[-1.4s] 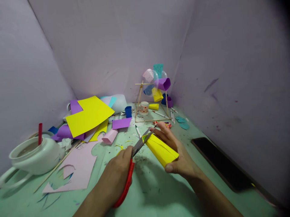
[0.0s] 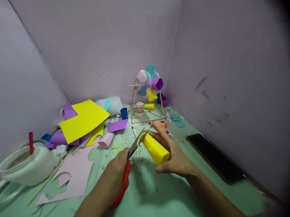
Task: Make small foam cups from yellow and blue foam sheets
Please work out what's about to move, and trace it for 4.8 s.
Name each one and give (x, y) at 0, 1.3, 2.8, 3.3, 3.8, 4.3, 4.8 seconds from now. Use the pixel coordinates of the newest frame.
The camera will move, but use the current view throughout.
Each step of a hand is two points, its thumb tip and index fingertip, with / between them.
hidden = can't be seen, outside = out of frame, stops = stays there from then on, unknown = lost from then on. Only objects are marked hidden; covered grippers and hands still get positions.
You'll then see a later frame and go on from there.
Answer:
yellow foam cup: (156, 149) (151, 153) (152, 158) (152, 156) (153, 154) (154, 149) (153, 149)
left hand: (125, 167)/(133, 153) (121, 171)/(130, 150) (123, 166)/(132, 152) (123, 169)/(132, 153) (119, 173)/(131, 157) unknown
right hand: (156, 174)/(152, 124) (151, 180)/(149, 128) (159, 178)/(147, 129) (156, 179)/(148, 128) (160, 168)/(148, 128) (161, 154)/(148, 129) (157, 160)/(149, 129)

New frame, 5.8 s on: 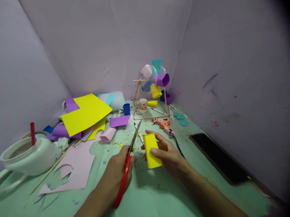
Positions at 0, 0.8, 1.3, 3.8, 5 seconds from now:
yellow foam cup: (152, 151) (148, 157) (150, 160) (157, 140) (178, 141)
scissors with red and yellow handles: (130, 151) (120, 145) (123, 146) (101, 156) (101, 156)
pink foam cup: (108, 135) (108, 135) (108, 135) (102, 134) (123, 157)
left hand: (132, 155)/(133, 153) (135, 151)/(127, 143) (137, 151)/(130, 144) (100, 133)/(101, 139) (113, 167)/(115, 168)
right hand: (151, 151)/(146, 132) (144, 177)/(141, 137) (158, 168)/(142, 137) (150, 143)/(152, 136) (165, 151)/(168, 137)

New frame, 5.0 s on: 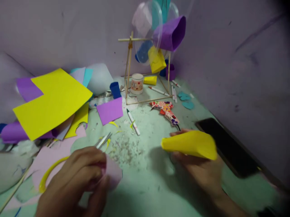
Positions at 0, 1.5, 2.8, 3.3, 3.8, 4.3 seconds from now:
yellow foam cup: (191, 145) (147, 182) (154, 173) (154, 173) (153, 175) (151, 187)
pink foam cup: (110, 172) (128, 190) (132, 198) (132, 199) (129, 196) (128, 193)
left hand: (97, 187)/(100, 192) (135, 203)/(136, 179) (134, 203)/(136, 177) (133, 204)/(135, 177) (129, 215)/(123, 165) (129, 213)/(128, 171)
right hand: (171, 158)/(175, 136) (149, 201)/(141, 185) (147, 191)/(147, 178) (148, 191)/(147, 179) (147, 195)/(145, 179) (147, 206)/(143, 177)

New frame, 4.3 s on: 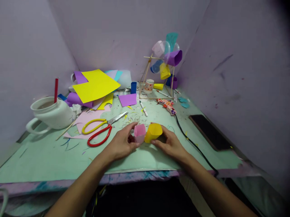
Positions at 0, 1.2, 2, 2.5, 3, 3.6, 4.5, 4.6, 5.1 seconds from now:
pink foam cup: (140, 133) (139, 136) (136, 138) stops
white marker pen: (144, 108) (144, 108) (144, 108) (144, 108) (144, 108) (143, 109) (133, 113) (131, 114) (131, 118)
left hand: (139, 144)/(140, 126) (140, 142)/(141, 134) stops
right hand: (150, 140)/(149, 128) (151, 142)/(149, 135) (151, 142)/(151, 137) (150, 143)/(150, 129) (153, 106)/(148, 103) (145, 105)/(144, 107) unknown

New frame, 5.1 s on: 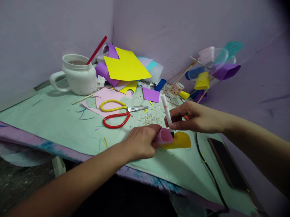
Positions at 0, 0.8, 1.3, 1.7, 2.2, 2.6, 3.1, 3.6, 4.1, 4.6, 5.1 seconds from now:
yellow foam cup: (180, 140) (180, 140) (180, 140) (180, 140) (180, 140) (180, 140) (182, 131) (184, 131) (183, 129) (178, 128) (178, 126)
pink foam cup: (164, 136) (165, 137) (165, 136) (165, 136) (164, 136) (148, 108) (137, 93) stops
white marker pen: (167, 113) (168, 111) (168, 111) (174, 107) (180, 111) (174, 111) stops
left hand: (158, 145)/(163, 135) (159, 144)/(163, 134) (159, 144)/(163, 134) (159, 144)/(163, 134) (159, 144)/(162, 136) (151, 115)/(147, 106) (171, 119)/(168, 102) (177, 132)/(185, 127) (177, 131)/(182, 127) (175, 128)/(176, 125) (177, 124)/(169, 121)
right hand: (170, 128)/(175, 133) (169, 125)/(178, 128) (170, 126)/(179, 128) (174, 122)/(176, 125) (175, 112)/(173, 114) (178, 127)/(177, 119) (175, 139)/(173, 125) (173, 134)/(175, 121) (181, 132)/(178, 126) (177, 132)/(173, 127) (173, 138)/(168, 133)

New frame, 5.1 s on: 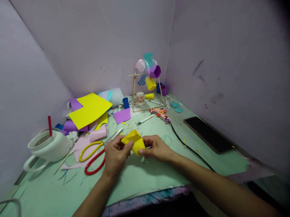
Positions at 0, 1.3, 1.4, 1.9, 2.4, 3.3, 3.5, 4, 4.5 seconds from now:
yellow foam cup: (135, 142) (134, 143) (134, 144) (139, 144) (137, 145) (138, 147) (139, 146) (145, 140) (146, 140)
left hand: (133, 141)/(130, 141) (134, 145)/(132, 143) (133, 144)/(133, 147) (141, 148)/(139, 139) (143, 150)/(139, 139) (134, 143)/(134, 149) (133, 143)/(135, 146) (118, 141)/(117, 143) (96, 159)/(102, 149)
right hand: (138, 153)/(135, 150) (136, 156)/(133, 151) (137, 153)/(133, 146) (141, 137)/(134, 137) (140, 142)/(136, 139) (138, 148)/(136, 144) (137, 150)/(135, 147) (144, 136)/(143, 140) (143, 141)/(143, 139)

